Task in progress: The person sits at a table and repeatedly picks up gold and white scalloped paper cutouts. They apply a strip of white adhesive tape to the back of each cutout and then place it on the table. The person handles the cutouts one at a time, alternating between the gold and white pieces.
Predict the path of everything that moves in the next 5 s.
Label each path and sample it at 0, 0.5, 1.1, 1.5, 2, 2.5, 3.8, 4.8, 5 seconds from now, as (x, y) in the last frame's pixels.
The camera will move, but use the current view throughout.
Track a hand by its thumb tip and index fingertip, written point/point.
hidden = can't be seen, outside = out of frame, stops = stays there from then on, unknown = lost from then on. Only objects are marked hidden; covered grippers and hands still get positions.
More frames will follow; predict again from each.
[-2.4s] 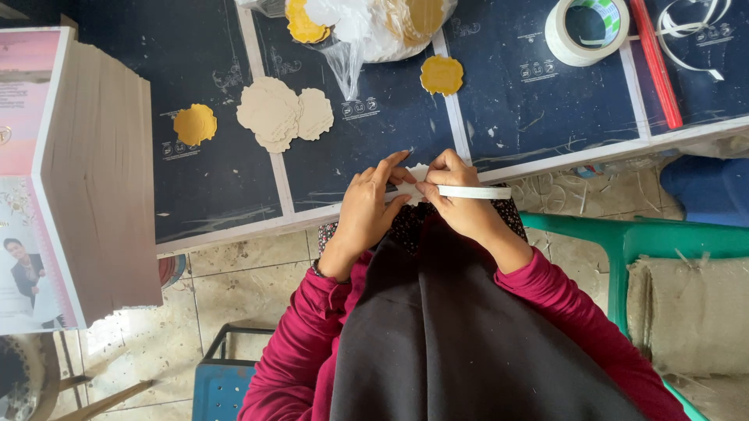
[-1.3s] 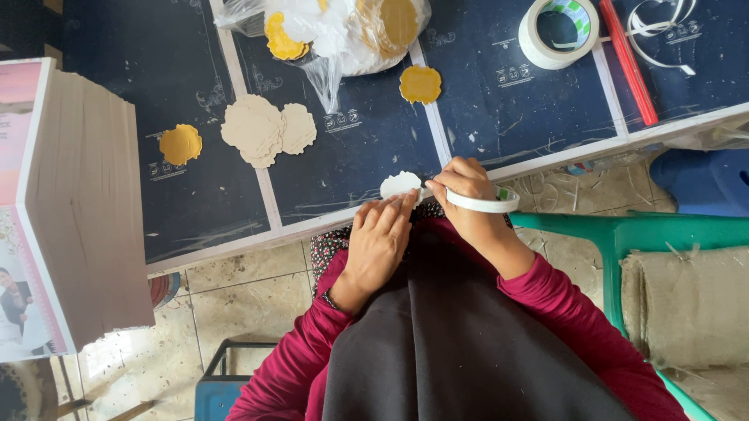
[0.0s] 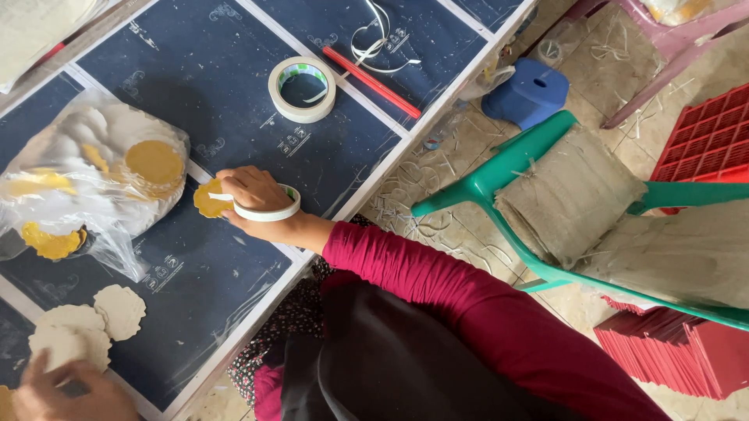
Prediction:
thin white tape roll: (268, 205) (258, 201) (296, 252) (312, 234) (303, 260) (314, 255) (311, 262) (317, 256) (319, 257)
gold and white scalloped cutout: (56, 349) (46, 366) stops
gold and white scalloped cutout: (213, 199) (208, 206) (251, 288) (262, 286) (256, 293) (250, 302) (233, 298) (242, 301) (242, 301)
left hand: (63, 369)/(47, 354) (72, 385)/(49, 369) (240, 301)/(187, 283) (261, 279)/(226, 268) (255, 283)/(233, 268) (256, 290)/(224, 280) (249, 305)/(209, 295) (245, 306)/(208, 297) (244, 305)/(201, 296)
right hand: (228, 210)/(220, 188) (224, 201)/(222, 192) (250, 269)/(263, 264) (264, 262)/(274, 247) (265, 261)/(272, 258) (272, 269)/(275, 263) (264, 279)/(273, 272) stops

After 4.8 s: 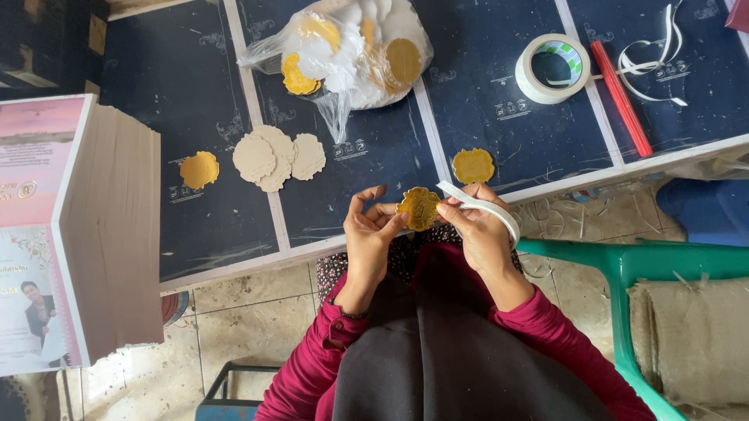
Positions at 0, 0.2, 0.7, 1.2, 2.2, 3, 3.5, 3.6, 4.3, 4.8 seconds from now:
thin white tape roll: (490, 216) (491, 218) (519, 211) (467, 219) (470, 203) (474, 214) (480, 226) (480, 240) (527, 177) (516, 204)
gold and white scalloped cutout: (419, 208) (419, 208) (405, 211) (400, 214) (403, 210) (402, 208) (402, 207) (403, 207) (275, 167) (270, 171)
gold and white scalloped cutout: (473, 166) (473, 166) (473, 166) (473, 166) (473, 166) (473, 166) (473, 166) (473, 166) (473, 172) (445, 196)
left hand: (409, 214)/(384, 188) (407, 213)/(381, 185) (405, 229)/(404, 213) (379, 229)/(383, 181) (395, 228)/(385, 179) (410, 246)/(415, 216) (408, 233)/(420, 210) (412, 232)/(422, 211) (271, 179)/(265, 156) (448, 234)/(423, 172)
right hand: (438, 206)/(452, 203) (436, 208)/(450, 205) (472, 189)/(465, 195) (411, 214)/(420, 231) (418, 208)/(433, 217) (423, 211)/(435, 210) (429, 207)/(447, 215) (427, 218)/(442, 233) (481, 168)/(498, 160) (463, 190)/(483, 188)

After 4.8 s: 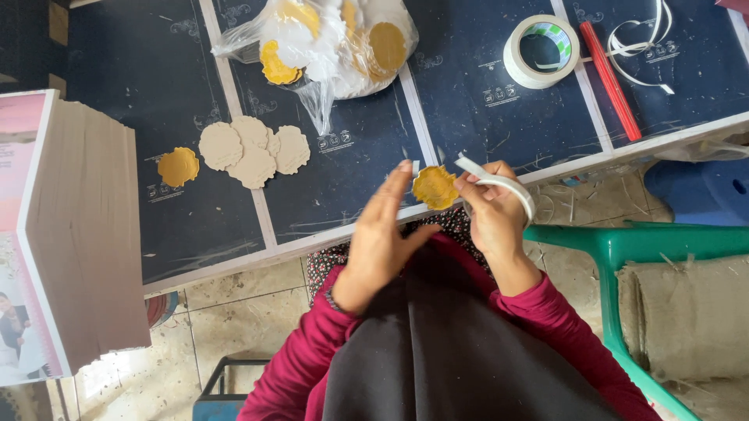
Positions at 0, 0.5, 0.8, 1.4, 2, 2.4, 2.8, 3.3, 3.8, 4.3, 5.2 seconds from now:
thin white tape roll: (508, 194) (488, 201) (490, 202) (518, 193) (519, 202) (488, 213) (492, 203) (493, 223) (488, 218) (501, 220) (493, 208)
gold and white scalloped cutout: (435, 187) (439, 199) (440, 198) (437, 202) (404, 186) (406, 210) (407, 201) (424, 209) (427, 212) (423, 204) (424, 205)
left hand: (439, 227)/(413, 165) (454, 228)/(417, 163) (452, 224)/(415, 166) (435, 224)/(433, 161) (392, 199)/(381, 162) (413, 228)/(400, 187) (393, 200)/(373, 172) (435, 229)/(408, 182) (445, 238)/(404, 181) (437, 230)/(393, 178) (410, 215)/(377, 173)
right hand: (454, 181)/(474, 179) (456, 188)/(459, 190) (458, 183)/(462, 190) (448, 199)/(465, 188) (465, 188)/(472, 188) (437, 210)/(445, 205) (437, 199)/(454, 188) (441, 203)/(457, 203) (440, 220)/(455, 211) (447, 209)/(464, 204) (442, 200)/(461, 193)

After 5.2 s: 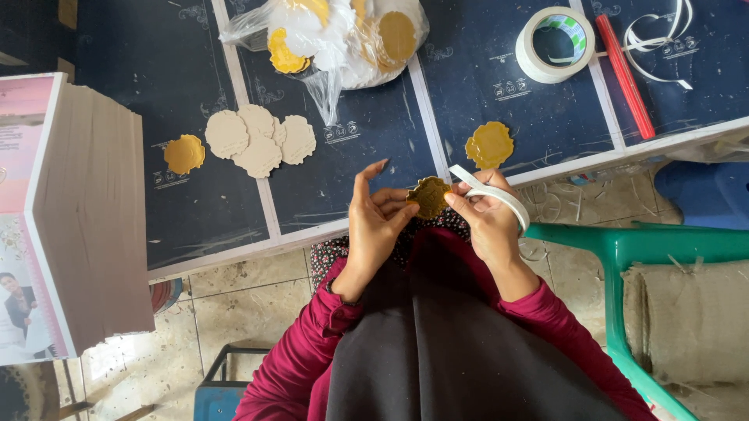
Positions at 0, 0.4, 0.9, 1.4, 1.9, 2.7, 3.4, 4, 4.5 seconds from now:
thin white tape roll: (500, 202) (538, 196) (467, 198) (460, 198) (484, 172) (487, 189) (541, 153) (565, 160) (536, 200)
gold and white scalloped cutout: (429, 198) (410, 200) (403, 196) (405, 195) (412, 192) (407, 191) (408, 190) (261, 144) (253, 151)
gold and white scalloped cutout: (493, 143) (493, 143) (493, 143) (493, 143) (493, 143) (493, 143) (493, 142) (506, 146) (420, 180)
left hand: (415, 208)/(383, 164) (409, 222)/(411, 189) (375, 203)/(383, 164) (400, 210)/(388, 159) (401, 210)/(393, 158) (410, 230)/(422, 195) (409, 208)/(425, 186) (269, 162)/(247, 133) (407, 191)/(367, 149)
right hand: (448, 194)/(467, 187) (491, 177)/(485, 194) (410, 197)/(415, 214) (408, 195)/(420, 206) (426, 188)/(448, 194) (431, 179)/(440, 179) (495, 151)/(515, 136) (518, 139)/(547, 140) (496, 171)/(501, 178)

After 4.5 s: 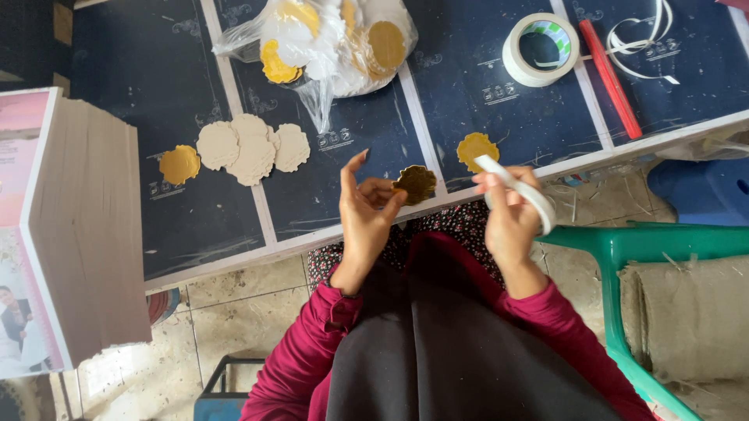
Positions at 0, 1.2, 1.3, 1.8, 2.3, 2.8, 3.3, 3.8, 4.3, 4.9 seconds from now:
thin white tape roll: (529, 201) (457, 197) (455, 196) (483, 196) (486, 207) (489, 252) (519, 165) (501, 199) (497, 206) (465, 201)
gold and white scalloped cutout: (415, 185) (399, 202) (398, 202) (404, 200) (399, 198) (399, 199) (327, 154) (244, 146) stops
gold and white scalloped cutout: (477, 151) (477, 151) (477, 151) (477, 151) (477, 151) (477, 151) (477, 157) (435, 185) (401, 199) (399, 199)
left hand: (402, 195)/(362, 155) (390, 215)/(379, 172) (393, 214)/(379, 170) (393, 215)/(379, 169) (412, 233)/(414, 203) (406, 221)/(416, 201) (312, 164)/(315, 165) (429, 210)/(397, 163) (415, 235)/(395, 171) (390, 211)/(375, 162)
right hand: (489, 174)/(494, 181) (403, 200)/(415, 214) (402, 200)/(415, 213) (421, 194)/(443, 198) (428, 186)/(438, 198) (450, 210)/(454, 226) (472, 163)/(483, 150) (456, 174)/(471, 174) (438, 199)/(439, 215) (411, 195)/(420, 210)

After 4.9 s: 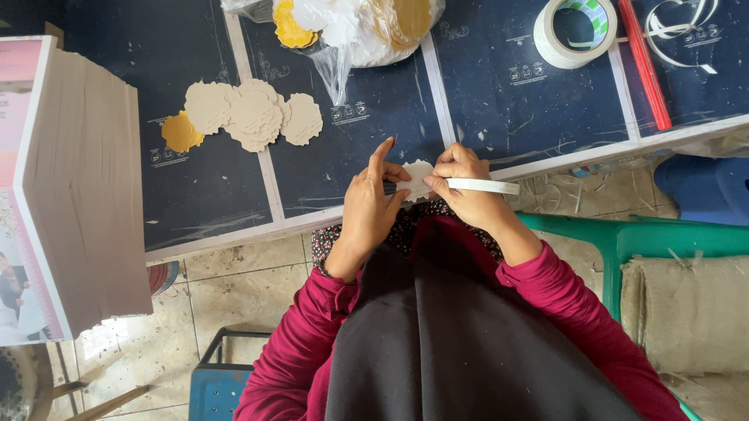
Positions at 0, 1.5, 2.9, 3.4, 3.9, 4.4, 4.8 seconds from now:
thin white tape roll: (483, 186) (501, 203) (558, 156) stops
handful of gold and white cutouts: hidden hidden hidden (304, 12) (289, 61) (273, 84) (387, 74)
clear plastic bag of cutouts: (360, 26) (360, 26) outside outside outside outside outside
left hand: (404, 192)/(392, 140) (422, 206)/(434, 182) (323, 39)/outside (327, 49)/outside (306, 46)/(257, 5) (280, 59)/(243, 30) (395, 63)/(371, 10)
right hand: (427, 177)/(434, 193) (447, 175)/(465, 190) (528, 121)/(532, 128) (533, 121)/(536, 126) stops

